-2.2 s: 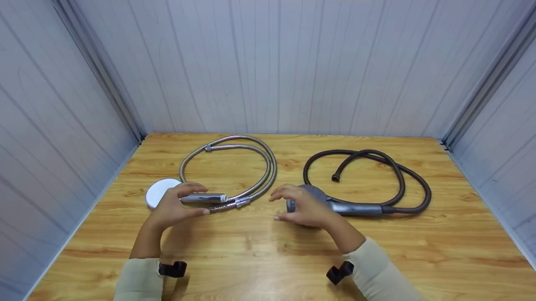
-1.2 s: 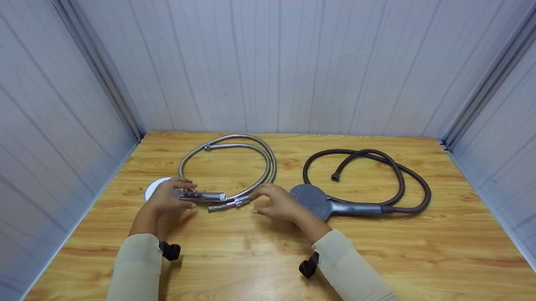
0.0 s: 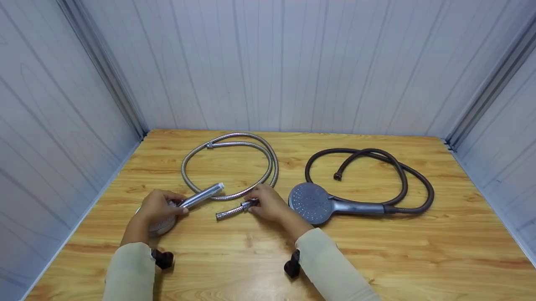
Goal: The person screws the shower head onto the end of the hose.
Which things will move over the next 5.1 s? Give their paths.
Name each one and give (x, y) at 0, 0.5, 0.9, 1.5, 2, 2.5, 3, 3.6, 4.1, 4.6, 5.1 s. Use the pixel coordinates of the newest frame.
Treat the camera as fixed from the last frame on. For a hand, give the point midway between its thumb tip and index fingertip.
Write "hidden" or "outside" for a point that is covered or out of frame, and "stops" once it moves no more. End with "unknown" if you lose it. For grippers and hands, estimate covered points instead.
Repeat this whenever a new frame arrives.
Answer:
chrome shower head with white face: (178, 207) (179, 207) (180, 208) (183, 208) (185, 202) (185, 198) (185, 199) (193, 201) (196, 203) stops
left hand: (186, 203) (189, 203) (190, 203) (192, 204) (194, 199) (195, 199) (198, 199) (207, 200) (210, 201) stops
right hand: (244, 203) (240, 209) (231, 217) (232, 209) (241, 200) (249, 194) (257, 187) (257, 189) stops

